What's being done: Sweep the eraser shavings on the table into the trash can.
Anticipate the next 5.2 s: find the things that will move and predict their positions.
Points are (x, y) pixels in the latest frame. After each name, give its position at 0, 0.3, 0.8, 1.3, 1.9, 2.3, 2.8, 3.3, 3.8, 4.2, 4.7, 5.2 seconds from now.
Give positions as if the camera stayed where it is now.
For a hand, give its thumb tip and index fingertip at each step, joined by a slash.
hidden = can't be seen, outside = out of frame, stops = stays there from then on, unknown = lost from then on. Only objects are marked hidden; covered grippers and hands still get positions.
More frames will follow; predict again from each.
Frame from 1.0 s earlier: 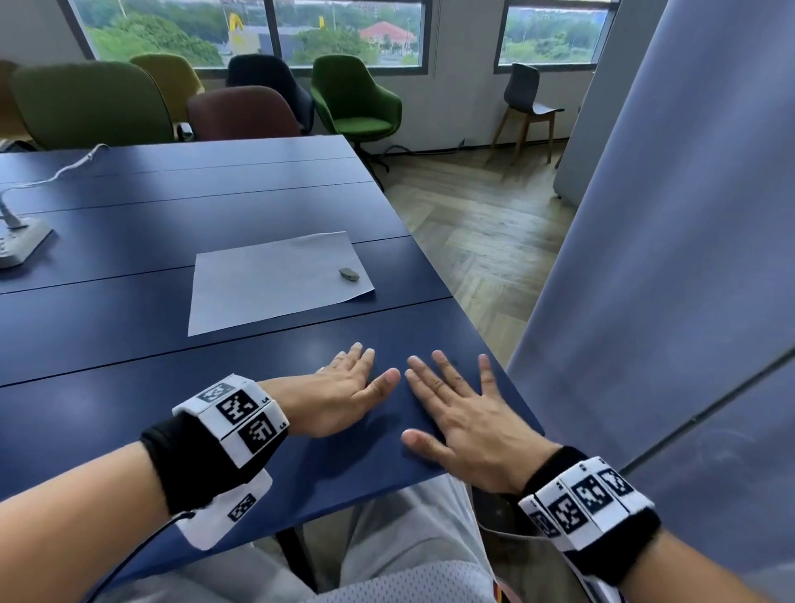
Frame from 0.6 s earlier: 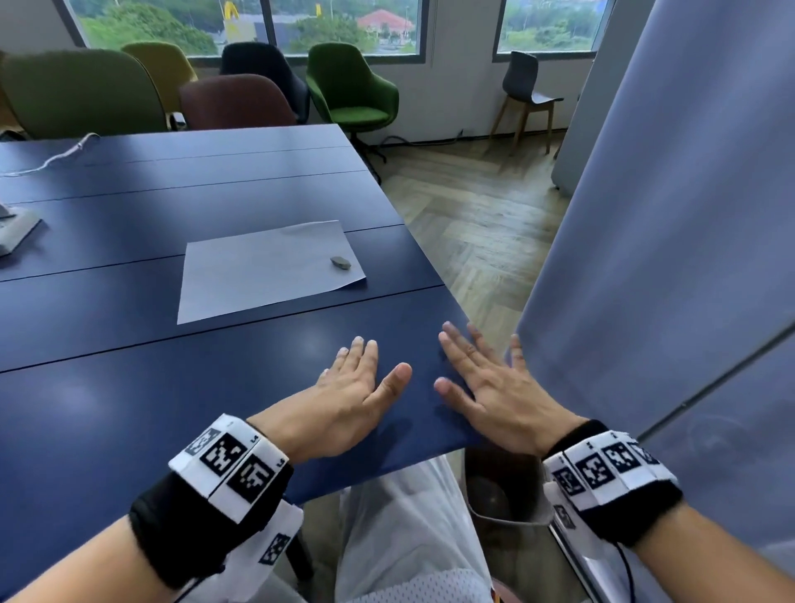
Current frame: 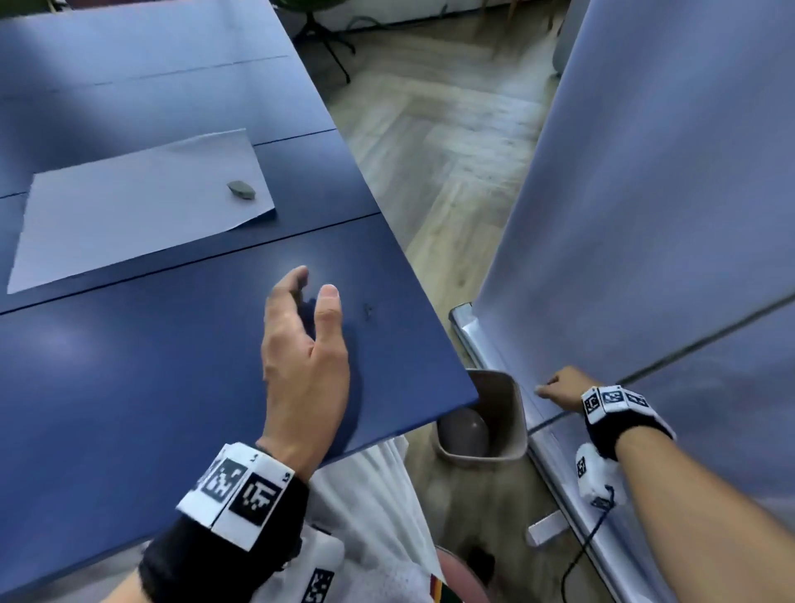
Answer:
brown plastic trash can: (481, 419) (481, 419) (481, 399) (483, 358) (478, 339) (491, 325) (494, 313) (494, 339) (509, 348) (482, 384) (482, 396) (469, 440)
left hand: (324, 288)/(306, 263) (316, 293)/(310, 264) (310, 300)/(308, 270) (316, 302)/(269, 262) (484, 282)/(412, 266) (414, 283)/(357, 246) (564, 307)/(498, 292) (276, 367)/(225, 320) (508, 306)/(449, 273) (365, 396)/(303, 392) (400, 313)/(361, 263) (398, 333)/(356, 254)
right hand: (535, 392)/(553, 404) (518, 440)/(532, 443) (488, 444)/(490, 440) (519, 365)/(528, 356) (515, 371)/(545, 360) (528, 358)/(570, 359) (533, 367)/(566, 370) (562, 397)/(572, 385) (533, 413)/(561, 407) (537, 445)/(545, 410) (523, 415)/(528, 400) (520, 461)/(514, 451)

